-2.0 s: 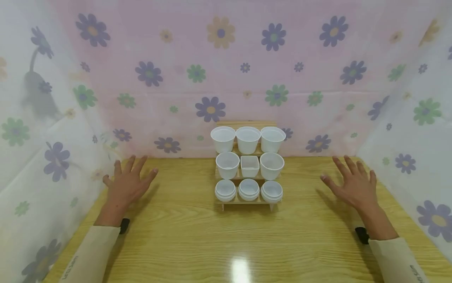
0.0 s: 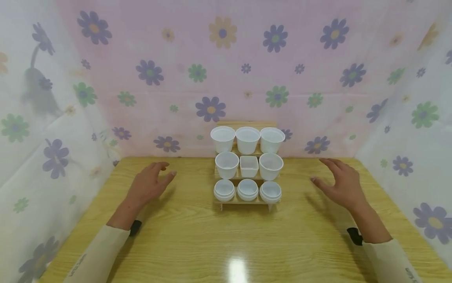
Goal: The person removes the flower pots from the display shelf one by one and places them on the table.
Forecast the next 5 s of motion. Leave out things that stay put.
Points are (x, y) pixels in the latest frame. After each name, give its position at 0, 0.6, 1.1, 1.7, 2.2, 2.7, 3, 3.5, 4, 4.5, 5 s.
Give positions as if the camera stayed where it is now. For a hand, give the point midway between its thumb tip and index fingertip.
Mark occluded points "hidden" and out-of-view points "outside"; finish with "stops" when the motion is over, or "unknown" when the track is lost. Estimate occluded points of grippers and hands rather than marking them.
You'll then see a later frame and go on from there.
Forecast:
left hand: (167, 168) (179, 172) (186, 175) (193, 179) (198, 182) (202, 185) (204, 186) (209, 184) (211, 185) (213, 190) (213, 190)
right hand: (311, 168) (307, 170) (303, 170) (298, 171) (294, 173) (290, 176) (286, 178) (278, 182) (272, 186) (271, 191) (268, 192)

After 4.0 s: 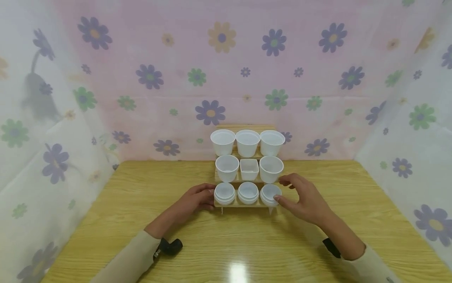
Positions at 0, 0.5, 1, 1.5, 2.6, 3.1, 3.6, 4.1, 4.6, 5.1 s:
small round white pot: (270, 195) (270, 195) (270, 194) (271, 194) (272, 197) (269, 200) (265, 203) (260, 208) (250, 215) (242, 219)
right hand: (273, 189) (271, 194) (269, 195) (268, 194) (268, 198) (265, 201) (261, 205) (255, 209) (246, 216) (238, 220)

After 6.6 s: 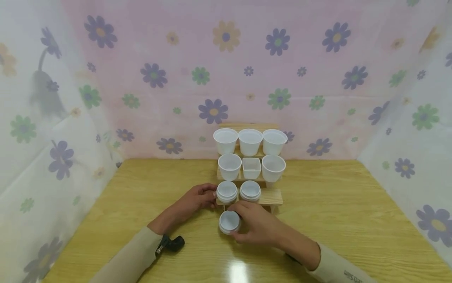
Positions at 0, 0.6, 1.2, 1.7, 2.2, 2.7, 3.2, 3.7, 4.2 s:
right hand: (225, 223) (222, 222) (221, 222) (221, 221) (224, 220) (233, 218) (247, 204) (251, 196) (249, 193)

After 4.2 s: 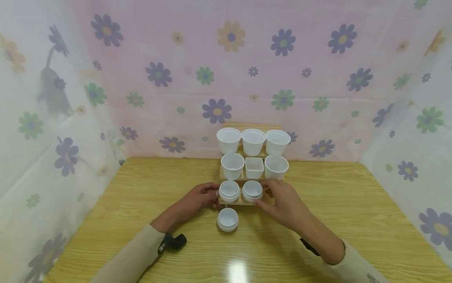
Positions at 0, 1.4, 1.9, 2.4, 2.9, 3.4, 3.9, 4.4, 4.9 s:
small round white pot: (253, 191) (253, 194) (254, 196) (255, 199) (256, 204) (255, 210) (254, 214) (253, 217) (252, 220)
right hand: (251, 193) (249, 196) (248, 196) (249, 202) (250, 206) (251, 212) (249, 217) (249, 219) (249, 222)

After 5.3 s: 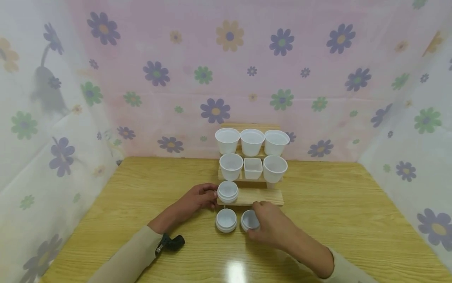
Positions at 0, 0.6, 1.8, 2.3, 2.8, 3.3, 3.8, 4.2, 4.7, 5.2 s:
right hand: (248, 222) (246, 221) (239, 202) (233, 199) (224, 194) (222, 193) (223, 194) (224, 194) (225, 194) (228, 194)

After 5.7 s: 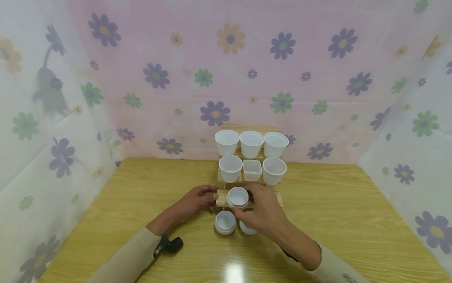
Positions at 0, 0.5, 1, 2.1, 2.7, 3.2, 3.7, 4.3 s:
small round white pot: (238, 198) (247, 201) (252, 202) (266, 206) (268, 209) (271, 213) (273, 217) (273, 221)
right hand: (233, 201) (243, 204) (247, 205) (259, 208) (263, 212) (267, 217) (269, 220) (268, 225)

